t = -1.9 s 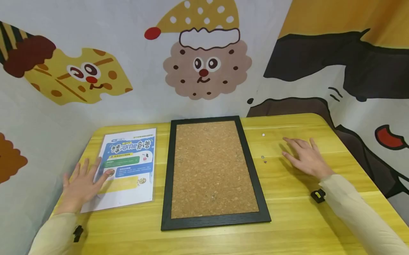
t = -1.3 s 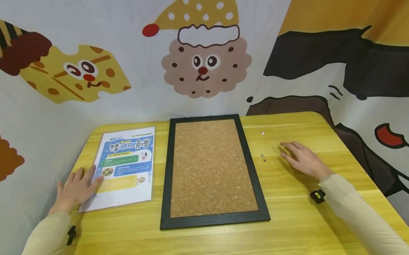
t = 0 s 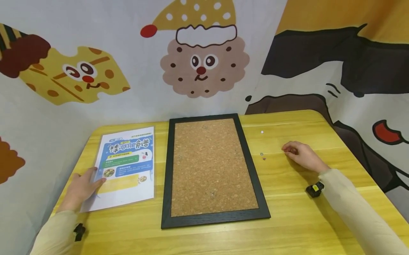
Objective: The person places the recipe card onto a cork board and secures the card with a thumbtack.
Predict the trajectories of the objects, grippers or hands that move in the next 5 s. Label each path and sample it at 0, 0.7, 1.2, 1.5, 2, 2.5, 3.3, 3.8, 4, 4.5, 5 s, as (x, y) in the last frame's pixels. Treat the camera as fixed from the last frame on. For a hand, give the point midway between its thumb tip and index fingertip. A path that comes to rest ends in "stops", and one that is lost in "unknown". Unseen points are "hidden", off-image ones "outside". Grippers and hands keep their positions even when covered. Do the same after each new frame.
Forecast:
laminated recipe card: (124, 166) (125, 169) (123, 167) (121, 165) (119, 158) (123, 152) (128, 148) (147, 148) (155, 149) (172, 151) (190, 154)
pink thumbtack: (287, 150) (284, 152) (282, 152) (281, 151) (275, 150) (267, 145) (255, 142) (243, 143) (240, 143) (235, 134) (226, 122)
left hand: (99, 174) (98, 175) (95, 171) (91, 164) (87, 154) (91, 145) (94, 140) (116, 141) (125, 142) (145, 144) (163, 146)
right hand: (286, 151) (284, 151) (282, 151) (281, 151) (276, 149) (268, 145) (254, 142) (243, 144) (239, 144) (234, 136) (225, 123)

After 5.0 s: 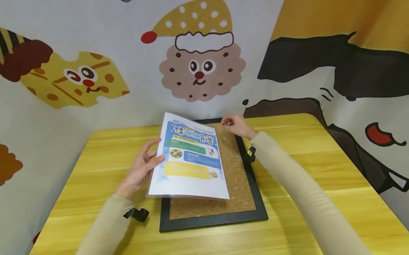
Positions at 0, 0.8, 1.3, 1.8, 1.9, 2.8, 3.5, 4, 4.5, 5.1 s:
laminated recipe card: (189, 156) (209, 167) stops
pink thumbtack: (224, 125) (215, 127) (211, 129) (208, 130) (207, 130) (204, 129) stops
left hand: (162, 148) (183, 166) (183, 165) (176, 164) (177, 159) (182, 155) stops
right hand: (223, 126) (214, 130) (209, 132) (207, 133) (206, 132) (202, 131) stops

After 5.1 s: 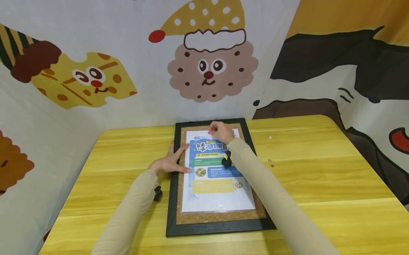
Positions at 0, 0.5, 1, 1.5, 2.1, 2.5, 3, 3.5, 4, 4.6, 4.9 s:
right hand: (211, 132) (211, 132) (211, 132) (213, 133) (218, 134) (223, 139) (231, 143) (235, 149) (242, 151) (254, 155) (260, 156)

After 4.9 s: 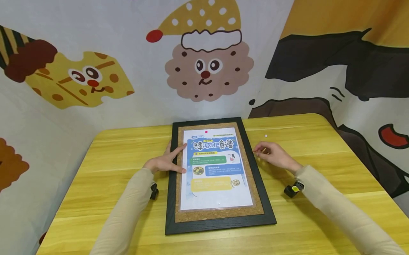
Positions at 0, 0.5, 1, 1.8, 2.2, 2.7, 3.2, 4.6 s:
purple thumbtack: (268, 162) (268, 162) (268, 162) (268, 162) (269, 163) (268, 163) (263, 160) (249, 153)
right hand: (257, 154) (266, 154) (271, 158) (270, 162) (271, 163) (270, 164) (266, 162) (250, 152)

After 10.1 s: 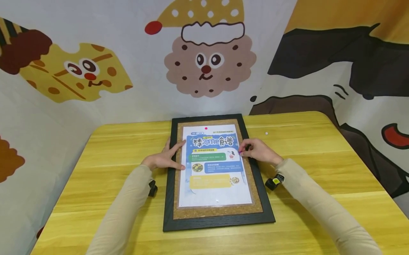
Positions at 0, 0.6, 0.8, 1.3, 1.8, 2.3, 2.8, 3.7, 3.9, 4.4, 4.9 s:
right hand: (241, 153) (241, 153) (241, 153) (241, 154) (240, 153) (240, 154) (241, 153) (241, 151) (242, 150) (250, 143) (262, 135)

